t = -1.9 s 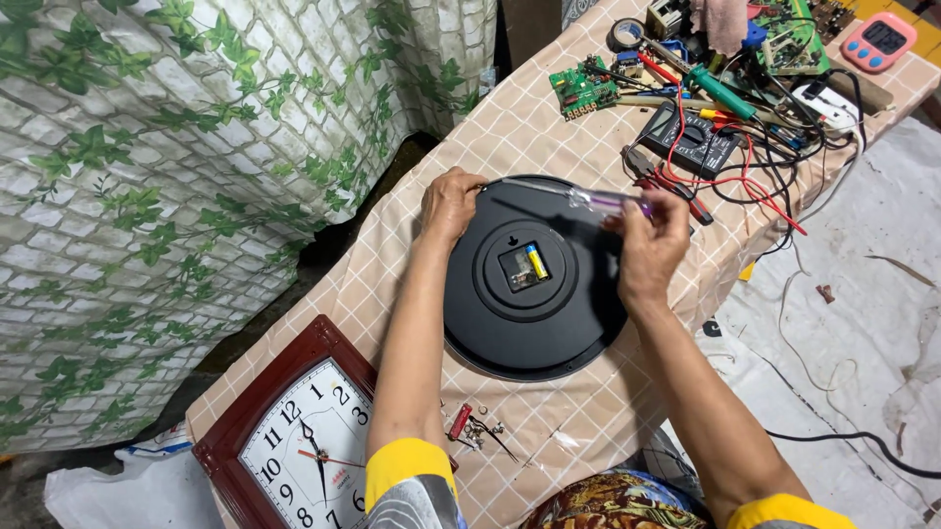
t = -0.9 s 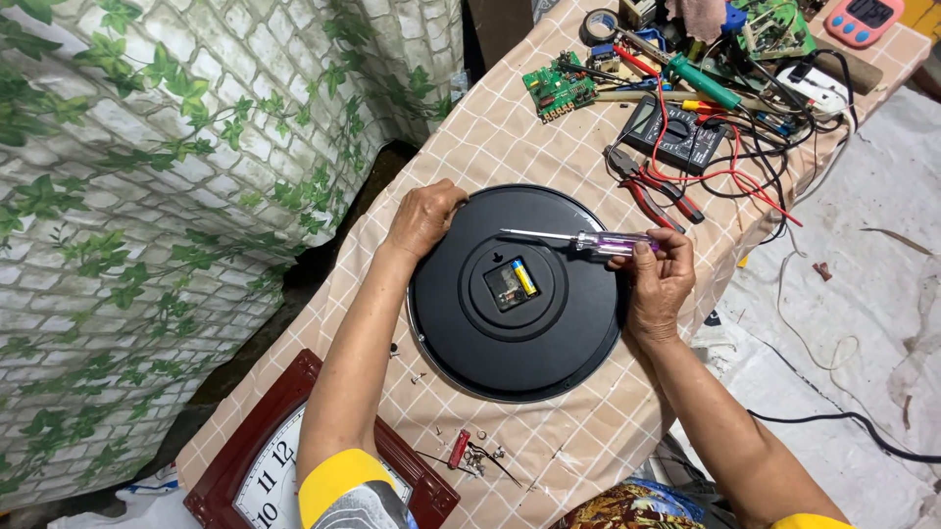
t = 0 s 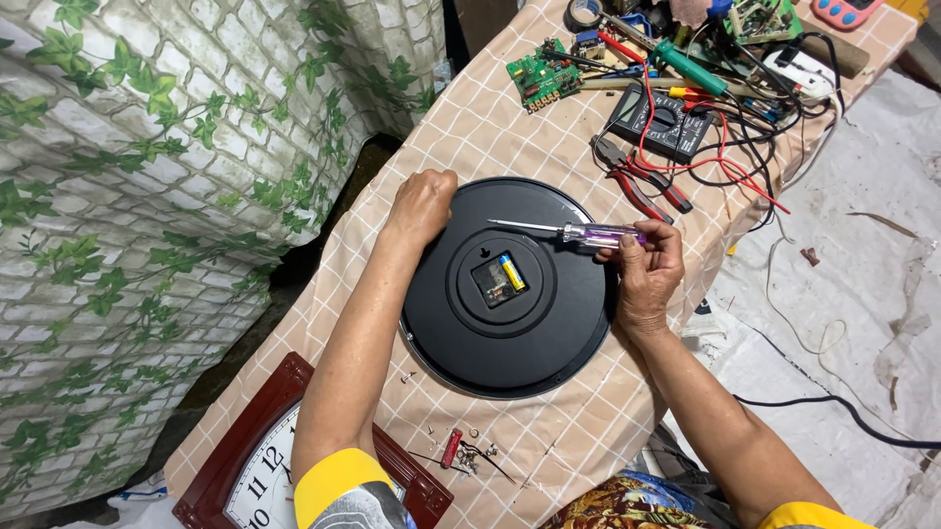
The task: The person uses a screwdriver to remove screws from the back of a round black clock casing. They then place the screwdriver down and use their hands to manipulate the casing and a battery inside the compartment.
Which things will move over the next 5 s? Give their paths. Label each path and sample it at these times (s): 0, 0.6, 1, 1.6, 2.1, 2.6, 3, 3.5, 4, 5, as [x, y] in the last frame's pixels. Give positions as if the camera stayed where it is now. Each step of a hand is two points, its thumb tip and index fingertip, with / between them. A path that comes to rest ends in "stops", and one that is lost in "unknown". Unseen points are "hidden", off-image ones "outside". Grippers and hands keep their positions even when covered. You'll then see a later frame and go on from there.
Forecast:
screwdriver with clear purple handle: [573, 232] [582, 218] [594, 203] [593, 204] [590, 201] [589, 201] [589, 201] [590, 204] [589, 207] [591, 217]
left hand: [441, 203]/[444, 197] [439, 201]/[435, 192] [447, 198]/[448, 195] [438, 201]/[452, 200] [440, 200]/[436, 199] [436, 206]/[446, 199] [439, 200]/[434, 201] [403, 242]/[404, 234] [380, 350]/[383, 344] [384, 362]/[375, 342]

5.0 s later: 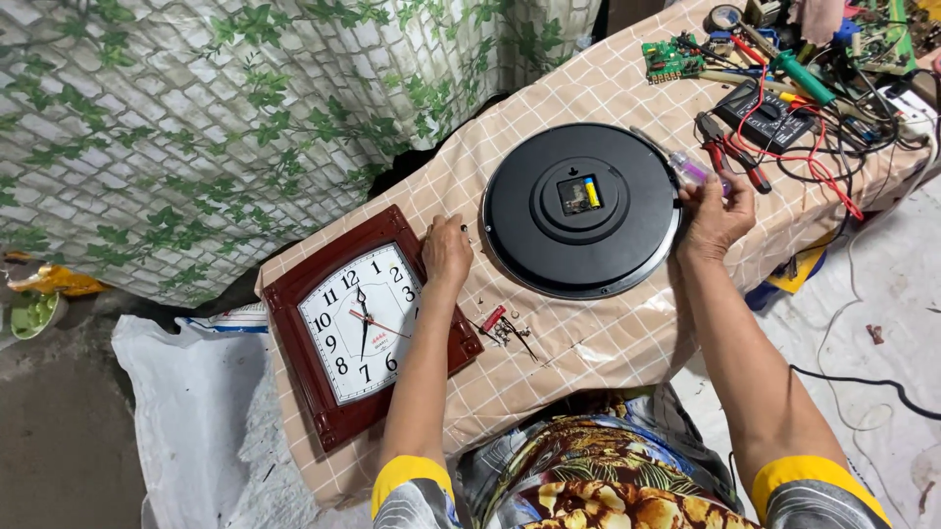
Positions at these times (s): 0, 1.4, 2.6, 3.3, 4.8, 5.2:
screwdriver with clear purple handle: [679, 162] [601, 199] [539, 180] [522, 158] [510, 153] [507, 156]
left hand: [464, 236]/[461, 221] [536, 201]/[519, 158] [545, 184]/[546, 161] [519, 193]/[528, 182] [521, 172]/[510, 164] [527, 175]/[521, 167]
right hand: [711, 171]/[719, 171] [626, 196]/[635, 177] [539, 172]/[543, 154] [516, 163]/[525, 154] [502, 154]/[502, 129] [517, 155]/[485, 140]

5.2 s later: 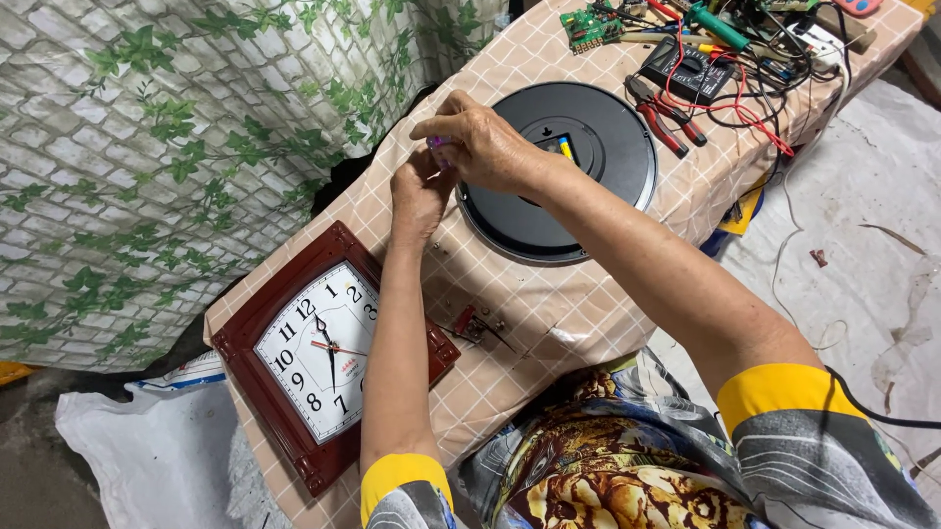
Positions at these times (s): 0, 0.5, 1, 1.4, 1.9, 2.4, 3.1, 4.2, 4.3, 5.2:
screwdriver with clear purple handle: [440, 148] [443, 150] [445, 147] [443, 145] [442, 147] [438, 152] [433, 154] [437, 158] [435, 157] [436, 168]
left hand: [465, 165]/[458, 157] [465, 170]/[459, 154] [467, 167]/[453, 134] [462, 167]/[446, 157] [461, 174]/[444, 155] [458, 176]/[441, 158] [455, 169]/[451, 158] [457, 173]/[441, 172] [453, 175]/[435, 178] [461, 178]/[450, 165]
right hand: [450, 146]/[413, 135] [446, 148]/[423, 146] [451, 151]/[431, 141] [437, 150]/[435, 125] [439, 155]/[431, 134] [435, 159]/[422, 140] [430, 157]/[411, 150] [432, 167]/[401, 144] [431, 166]/[419, 137] [433, 163]/[412, 156]

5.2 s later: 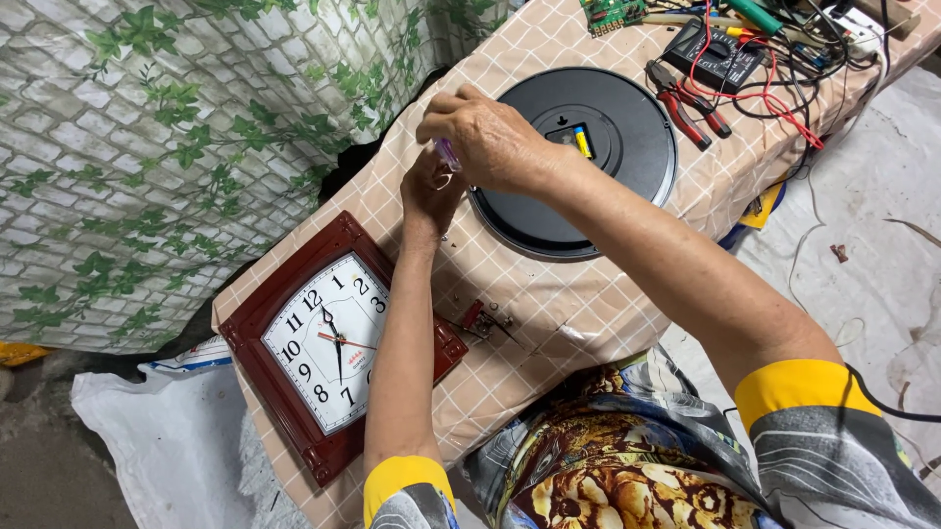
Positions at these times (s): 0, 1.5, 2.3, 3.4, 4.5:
left hand: [472, 169]/[461, 154] [468, 169]/[465, 172] [458, 176]/[457, 174] [472, 178]/[459, 180] [464, 178]/[457, 183]
right hand: [443, 153]/[422, 146] [456, 162]/[439, 163] [452, 157]/[415, 153] [443, 162]/[436, 156] [451, 174]/[429, 177]

